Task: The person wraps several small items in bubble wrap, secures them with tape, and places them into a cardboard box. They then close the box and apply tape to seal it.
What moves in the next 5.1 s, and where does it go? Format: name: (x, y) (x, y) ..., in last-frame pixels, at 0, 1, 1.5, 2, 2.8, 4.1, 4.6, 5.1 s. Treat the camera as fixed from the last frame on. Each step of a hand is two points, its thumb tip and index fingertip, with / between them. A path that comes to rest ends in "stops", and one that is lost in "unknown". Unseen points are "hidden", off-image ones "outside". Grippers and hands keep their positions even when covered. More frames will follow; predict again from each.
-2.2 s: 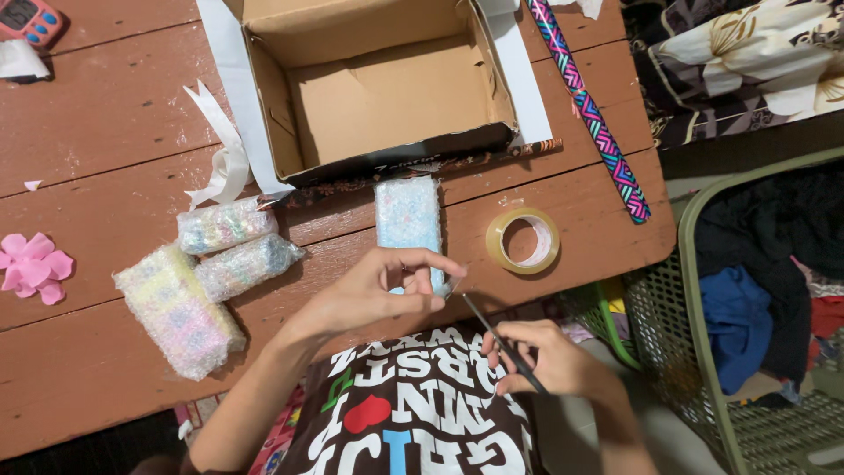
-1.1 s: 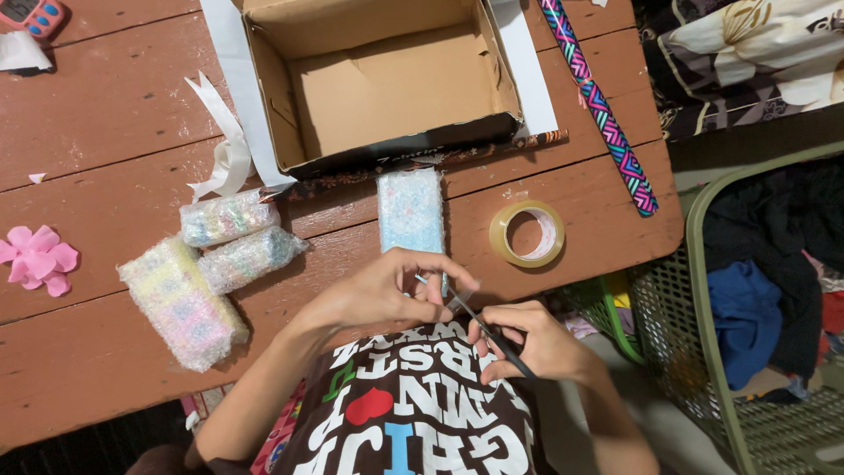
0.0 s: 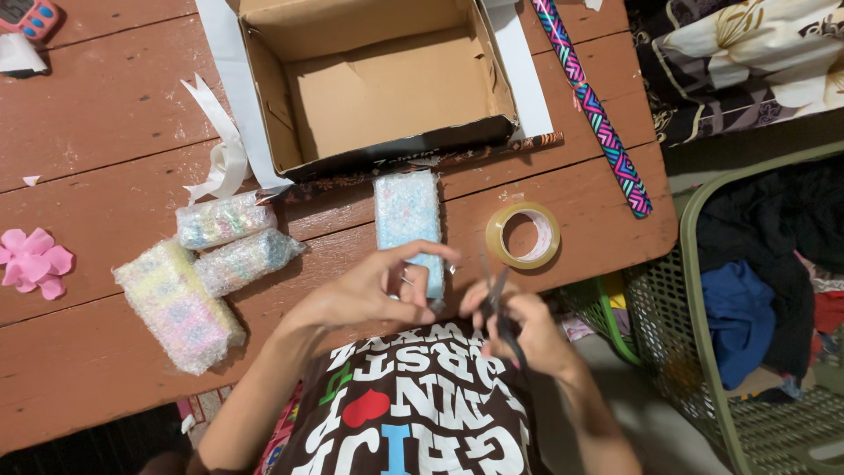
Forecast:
scissors with black and red handles: (497, 310) (469, 270) stops
blue bubble-wrapped package: (407, 224) (407, 224) (407, 224) (409, 235) (363, 242) stops
left hand: (431, 322)/(458, 259) (423, 305)/(422, 230) (428, 292)/(417, 216) (420, 281)/(378, 226) (383, 289)/(332, 240) (390, 294)/(350, 248) (391, 290)/(356, 247) (390, 293)/(350, 251)
right hand: (477, 352)/(469, 312) (460, 285)/(482, 261) (463, 287)/(461, 282) (441, 264)/(456, 229) (394, 274)/(419, 225) (402, 274)/(437, 224) (404, 277)/(429, 229) (402, 280)/(401, 277)

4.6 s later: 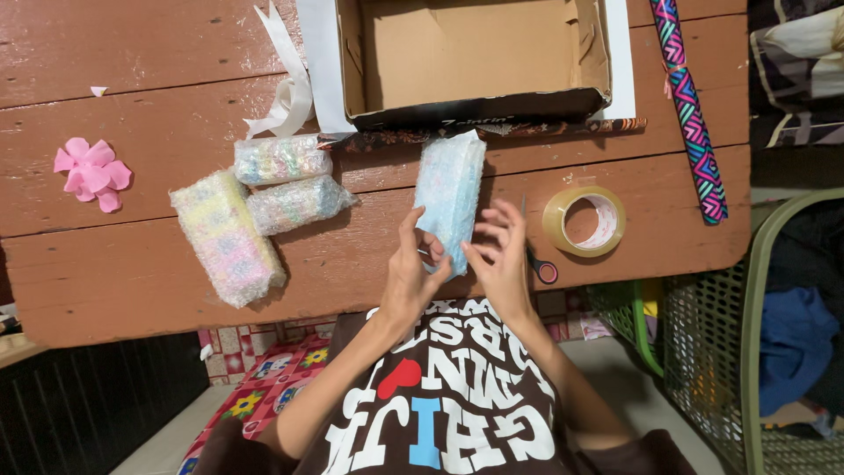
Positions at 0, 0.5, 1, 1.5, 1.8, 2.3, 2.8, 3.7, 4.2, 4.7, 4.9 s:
blue bubble-wrapped package: (448, 202) (447, 200) (447, 200) (446, 201) (446, 201) (446, 201) (449, 201) (463, 209) (475, 208) stops
left hand: (446, 257)/(420, 207) (445, 260)/(414, 210) (445, 264)/(416, 222) (444, 264)/(422, 239) (444, 265)/(423, 239) (442, 262)/(414, 235) (445, 261)/(417, 229) (428, 238)/(416, 214) (453, 245)/(456, 235) (450, 241)/(443, 206) (451, 241)/(444, 207)
right hand: (463, 247)/(499, 201) (460, 249)/(459, 245) (457, 247)/(457, 246) (452, 249)/(453, 248) (450, 250)/(452, 247) (450, 253)/(455, 248) (450, 252)/(459, 249) (473, 252)/(493, 231) (467, 237)/(468, 223) (567, 223)/(568, 218) (581, 225)/(583, 222)

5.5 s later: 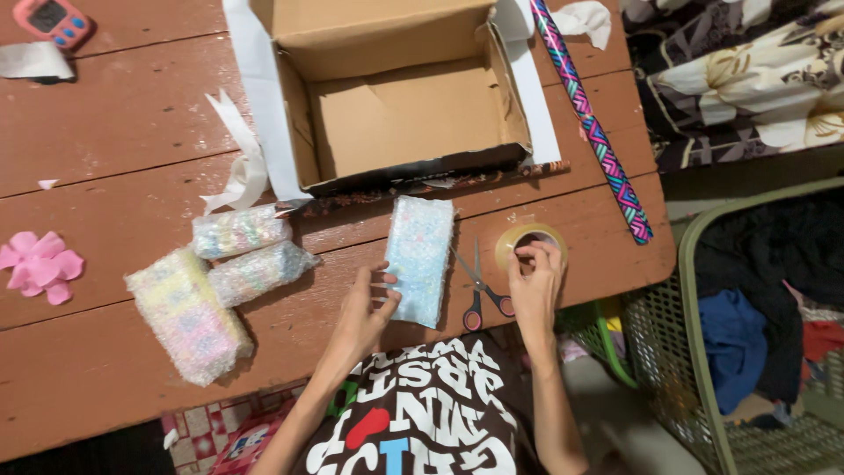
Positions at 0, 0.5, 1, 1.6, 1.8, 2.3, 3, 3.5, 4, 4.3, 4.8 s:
blue bubble-wrapped package: (418, 261) (404, 267) (399, 285) (328, 127) (317, 131) (301, 113) (303, 125) (276, 139) stops
small bubble-wrapped roll: (260, 272) (260, 272) (260, 272) (260, 272) (260, 272) (260, 272) (260, 272) (260, 272) (235, 287) (248, 302) (329, 154)
small bubble-wrapped roll: (241, 230) (241, 230) (241, 230) (241, 230) (241, 230) (241, 230) (241, 230) (241, 230) (241, 230) (223, 250) (182, 237)
left hand: (397, 295)/(386, 267) (387, 283)/(371, 263) (396, 299)/(381, 270) (278, 154)/(251, 126) (286, 163)/(261, 126) (283, 183)/(266, 123) (280, 185)/(261, 130) (243, 213)/(217, 184) (177, 271)/(153, 260) (181, 262)/(157, 249) (245, 196)/(230, 178)
right hand: (511, 257)/(521, 252) (415, 288)/(434, 258) (407, 300)/(433, 262) (325, 148)/(350, 87) (311, 146)/(348, 92) (292, 136)/(333, 90) (312, 163)/(319, 101) (291, 158)/(294, 116) (240, 311)/(206, 274) (267, 317)/(236, 285) (320, 182)/(352, 137)

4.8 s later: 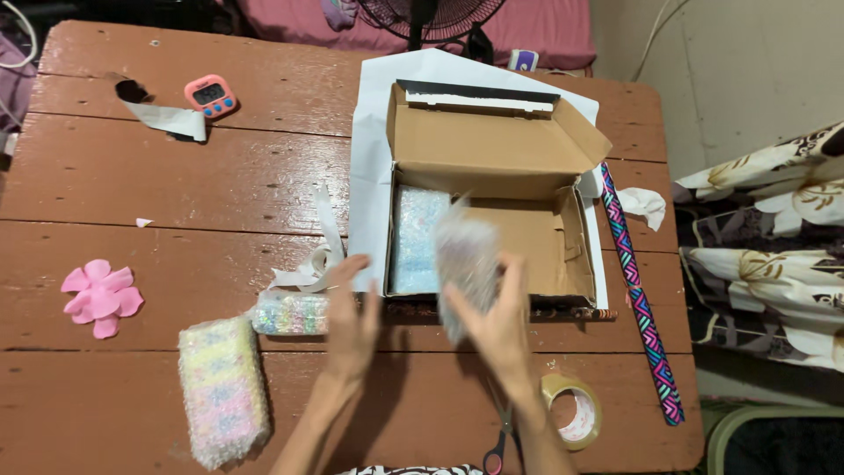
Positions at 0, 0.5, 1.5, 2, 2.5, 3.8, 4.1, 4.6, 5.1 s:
small bubble-wrapped roll: (466, 270) (470, 220) (473, 256) (473, 256) (473, 256) (473, 256) (472, 257) (466, 248) (464, 258)
small bubble-wrapped roll: (290, 314) (290, 314) (290, 314) (290, 314) (314, 292) (515, 273) (507, 263) (492, 261) (496, 264)
black cardboard shoe box: (494, 237) (494, 237) (500, 239) (487, 266) (483, 259) stops
white-backed wrapping paper sheet: (371, 205) (371, 205) (371, 205) (369, 225) (362, 216) stops
left hand: (375, 281)/(366, 261) (451, 267)/(444, 223) (416, 294)/(431, 267) (408, 324)/(418, 308) (303, 306)/(318, 270) (472, 309)/(462, 275) (452, 282)/(477, 238) (449, 284)/(474, 234) (453, 288)/(466, 240)
right hand: (450, 292)/(488, 262) (453, 232)/(494, 219) (472, 255)/(505, 230) (473, 303)/(477, 310) (412, 318)/(412, 304) (503, 286)/(546, 253) (507, 256)/(525, 242) (495, 260)/(511, 245) (486, 274)/(522, 231)

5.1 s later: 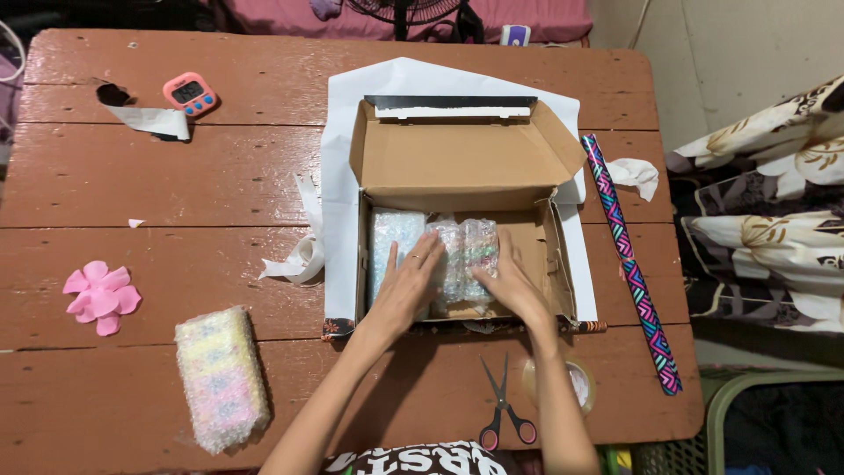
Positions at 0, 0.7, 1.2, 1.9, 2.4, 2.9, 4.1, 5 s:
yellow and pink bubble-wrapped package: (222, 379) (222, 379) (216, 385) (396, 329) (526, 241) (529, 248) (535, 259) (533, 263)
left hand: (434, 290)/(441, 241) (257, 328)/(226, 316) (254, 353)/(164, 358) (385, 359)/(341, 299) (508, 293)/(501, 239) (503, 298)/(499, 246) (493, 303)/(499, 252) (381, 306)/(360, 278)
right hand: (469, 271)/(503, 224) (447, 284)/(472, 236) (368, 358)/(365, 340) (398, 357)/(426, 304) (523, 262)/(555, 229) (528, 271)/(561, 232) (516, 264)/(547, 224) (545, 349)/(551, 339)

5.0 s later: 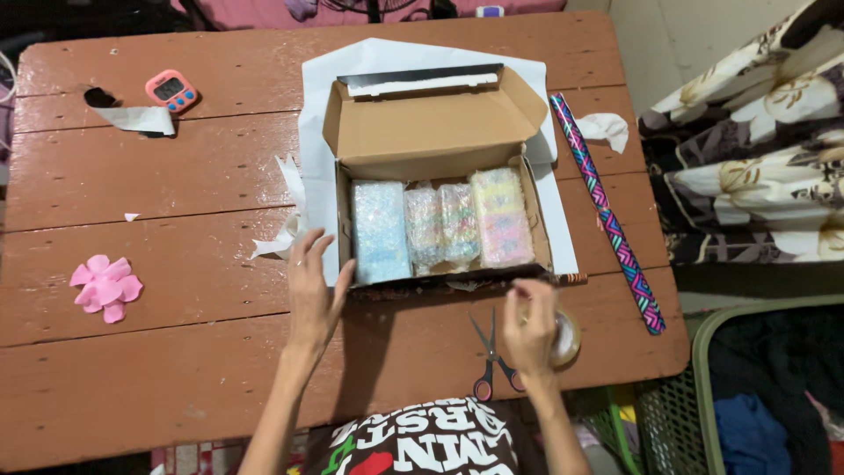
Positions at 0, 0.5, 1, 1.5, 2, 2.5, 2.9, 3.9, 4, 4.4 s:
scissors with black and red handles: (492, 356) (512, 369) (535, 325) (528, 332) stops
roll of clear tape: (554, 338) (554, 338) (583, 308) (565, 309) stops
left hand: (351, 262)/(327, 237) (384, 310)/(347, 279) (360, 309)/(347, 291) (311, 143)/(323, 161) (296, 129)/(335, 127) (304, 192)/(307, 171) (320, 226)/(318, 185) (338, 266)/(330, 260) (338, 268)/(334, 260) (338, 268)/(333, 269)
right hand: (511, 289)/(517, 280) (520, 345)/(521, 318) (549, 304)/(555, 296) (554, 118)/(529, 122) (536, 120)/(529, 104) (530, 174)/(528, 149) (532, 212)/(536, 174) (523, 260)/(542, 254) (523, 262)/(540, 255) (510, 264)/(526, 261)

